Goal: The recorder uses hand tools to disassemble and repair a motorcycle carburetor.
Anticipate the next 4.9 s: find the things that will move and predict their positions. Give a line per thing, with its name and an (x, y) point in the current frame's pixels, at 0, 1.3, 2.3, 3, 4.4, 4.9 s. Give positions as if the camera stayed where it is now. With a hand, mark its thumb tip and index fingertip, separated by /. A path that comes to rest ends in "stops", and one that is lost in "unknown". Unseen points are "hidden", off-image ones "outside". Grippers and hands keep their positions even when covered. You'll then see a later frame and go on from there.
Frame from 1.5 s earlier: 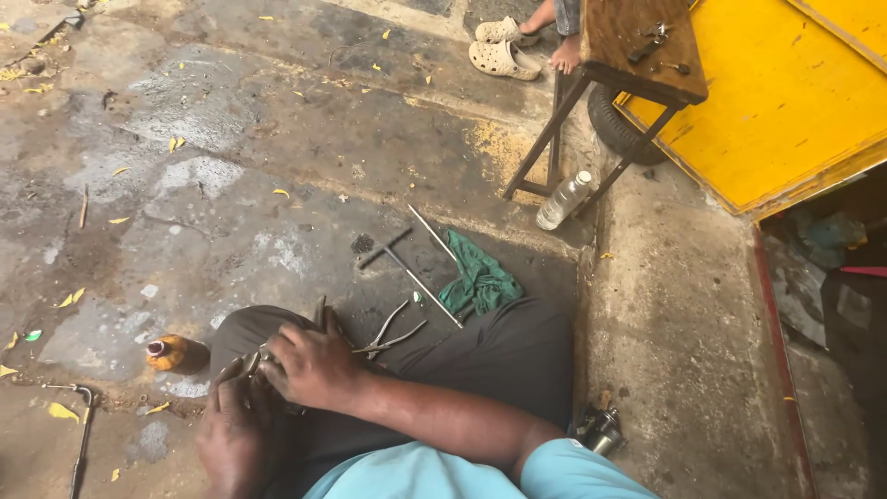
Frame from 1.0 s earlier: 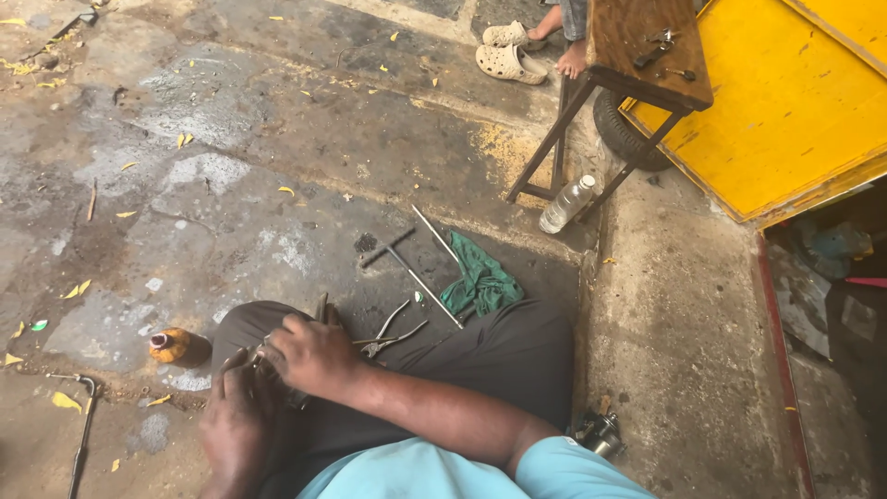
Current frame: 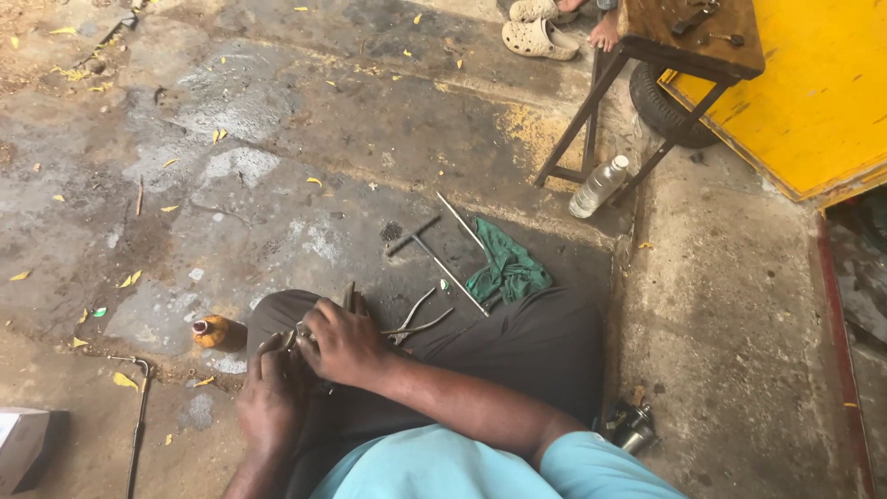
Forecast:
metal carburetor: (298, 360) (293, 349) (297, 340) (290, 337) (292, 356) (288, 358)
left hand: (298, 354)/(284, 347) (296, 365)/(272, 333) (291, 345)/(271, 337) (286, 345)/(270, 339) (295, 362)/(289, 355) (293, 363)/(288, 353)
right hand: (298, 340)/(308, 325) (288, 342)/(291, 333) (295, 338)/(287, 331) (284, 343)/(281, 337) (295, 362)/(300, 343) (294, 362)/(296, 339)

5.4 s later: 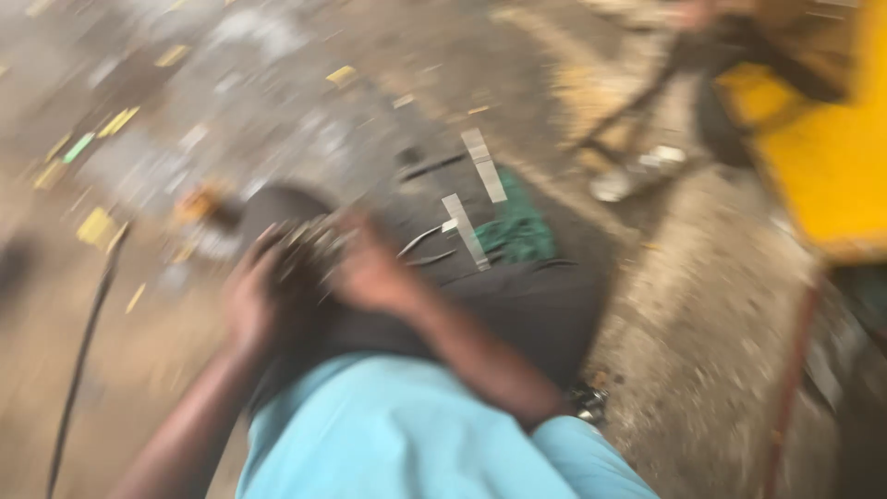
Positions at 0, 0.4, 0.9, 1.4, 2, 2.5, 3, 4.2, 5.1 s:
metal carburetor: (305, 259) (299, 250) (305, 241) (305, 241) (316, 231) (307, 265) (308, 261) (310, 268) (311, 269)
green-handled screwdriver: (382, 250) (362, 233) (352, 235) (352, 238) (358, 237) (347, 267) (348, 276) (341, 278) (343, 288)
left hand: (284, 253)/(286, 232) (300, 252)/(289, 231) (300, 245)/(290, 224) (299, 245)/(287, 226) (282, 231)/(284, 205) (308, 269)/(304, 247) (304, 270)/(300, 239) (305, 276)/(307, 226) (310, 279)/(312, 225)
right hand: (333, 266)/(330, 227) (377, 236)/(398, 222) (366, 240)/(385, 230) (367, 244)/(385, 232) (358, 249)/(363, 222) (339, 272)/(342, 235) (331, 290)/(345, 245) (338, 295)/(351, 248) (334, 296)/(352, 255)

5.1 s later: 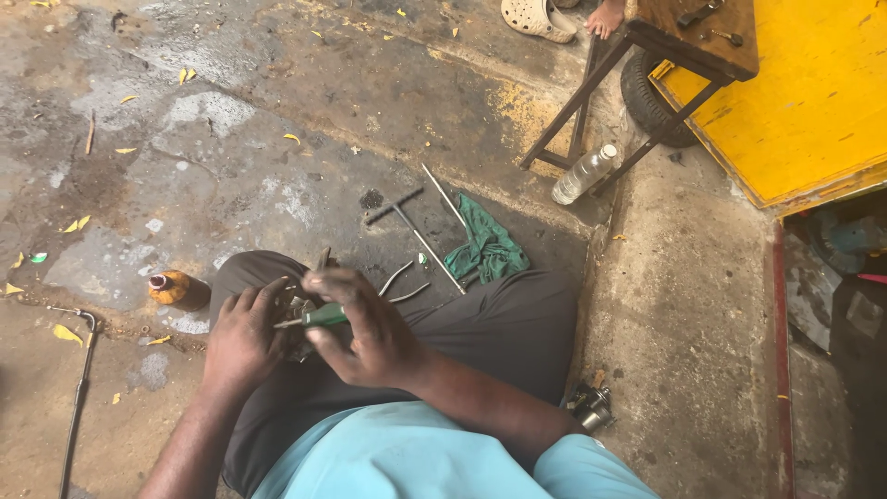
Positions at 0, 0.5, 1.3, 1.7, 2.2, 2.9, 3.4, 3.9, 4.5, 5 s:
metal carburetor: (288, 319) (288, 315) (286, 316) (285, 309) (294, 301) (284, 307) (285, 305) (298, 311) stops
green-handled screwdriver: (312, 319) (313, 317) (307, 319) (303, 322) (344, 273) (326, 277) (325, 278) (338, 282) (339, 286) (333, 289)
left hand: (289, 329)/(282, 276) (288, 327)/(282, 276) (292, 323)/(284, 278) (287, 322)/(281, 273) (293, 303)/(280, 268) (289, 293)/(273, 271) (289, 293)/(274, 268) (298, 300)/(287, 276) stops
right hand: (305, 328)/(312, 284) (303, 334)/(315, 281) (303, 330)/(302, 297) (298, 332)/(298, 303) (356, 269)/(363, 244) (344, 273)/(352, 241) (343, 273)/(348, 244) (339, 283)/(345, 242) (333, 289)/(342, 250) (334, 294)/(337, 253)

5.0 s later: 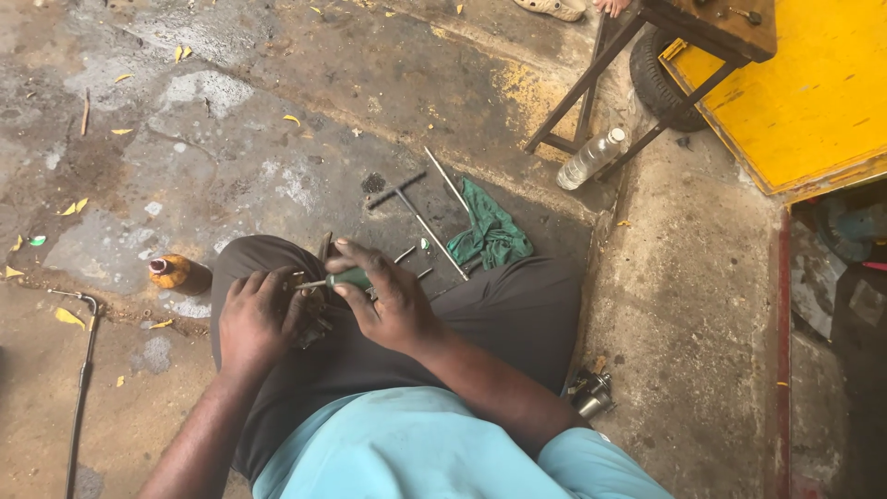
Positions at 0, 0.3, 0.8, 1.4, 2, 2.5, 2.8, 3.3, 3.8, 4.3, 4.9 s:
green-handled screwdriver: (338, 280) (338, 277) (340, 280) (338, 281) (338, 282) (367, 283) (377, 295) (376, 290) (398, 283) (362, 294) (381, 295)
left hand: (304, 293)/(293, 271) (302, 293)/(291, 270) (303, 294)/(292, 271) (302, 293)/(292, 271) (304, 293)/(294, 269) (314, 293)/(299, 280) (324, 293)/(307, 285) (330, 294)/(318, 270) (320, 261)/(306, 252) (299, 258)/(301, 256) (311, 269)/(307, 264)
right hand: (338, 285)/(342, 243) (338, 282)/(344, 247) (340, 289)/(354, 240) (339, 284)/(344, 256) (340, 285)/(343, 248) (377, 293)/(367, 271) (383, 301)/(369, 287) (380, 293)/(367, 286) (394, 291)/(394, 272) (368, 301)/(356, 284) (383, 297)/(375, 282)

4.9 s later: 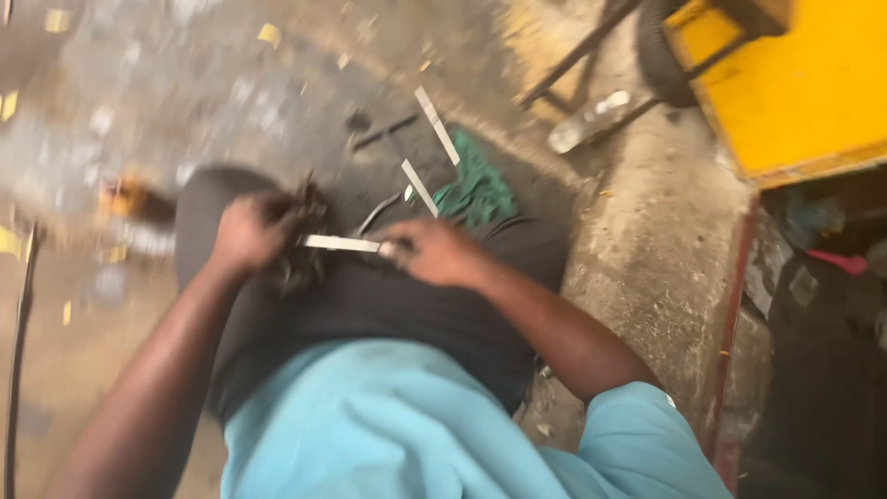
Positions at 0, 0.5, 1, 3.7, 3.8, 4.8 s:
metal carburetor: (298, 244) (303, 254) (296, 232) hidden (235, 233) (253, 227)
green-handled screwdriver: (381, 248) (385, 251) (386, 237) (360, 251) (361, 250) (327, 262)
right hand: (384, 251)/(375, 234) (389, 252)/(373, 244) (384, 248)/(384, 229) (360, 263)/(353, 244) (361, 262)/(354, 243) (329, 274)/(319, 253)

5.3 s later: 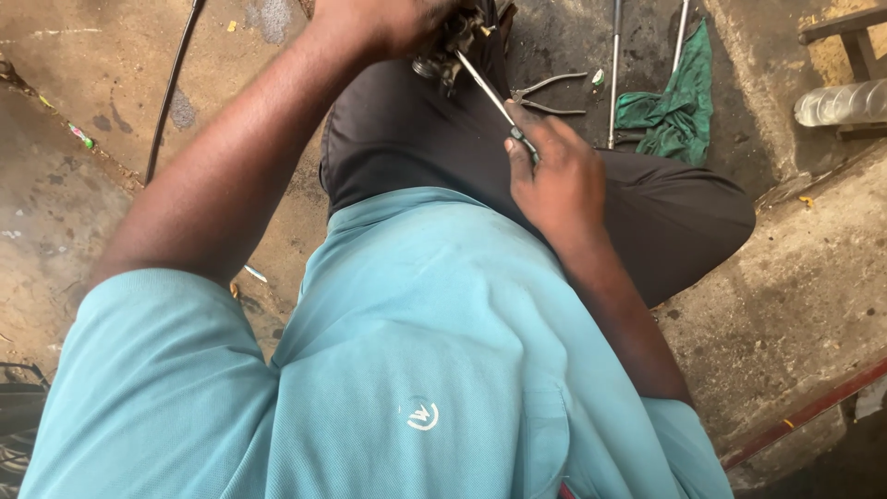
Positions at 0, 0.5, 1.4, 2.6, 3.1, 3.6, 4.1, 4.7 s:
metal carburetor: (450, 42) (451, 43) (452, 45) (452, 84) (453, 83) (453, 85) (442, 78) (432, 67)
green-handled screwdriver: (514, 129) (509, 145) (533, 128) (508, 163) (504, 161) (514, 166) (509, 158) (526, 133)
right hand: (509, 143)/(510, 105) (513, 146)/(501, 123) (525, 135)/(529, 105) (497, 175)/(498, 135) (494, 172)/(497, 141) (501, 175)/(505, 135) (508, 173)/(511, 135) (530, 152)/(566, 126)

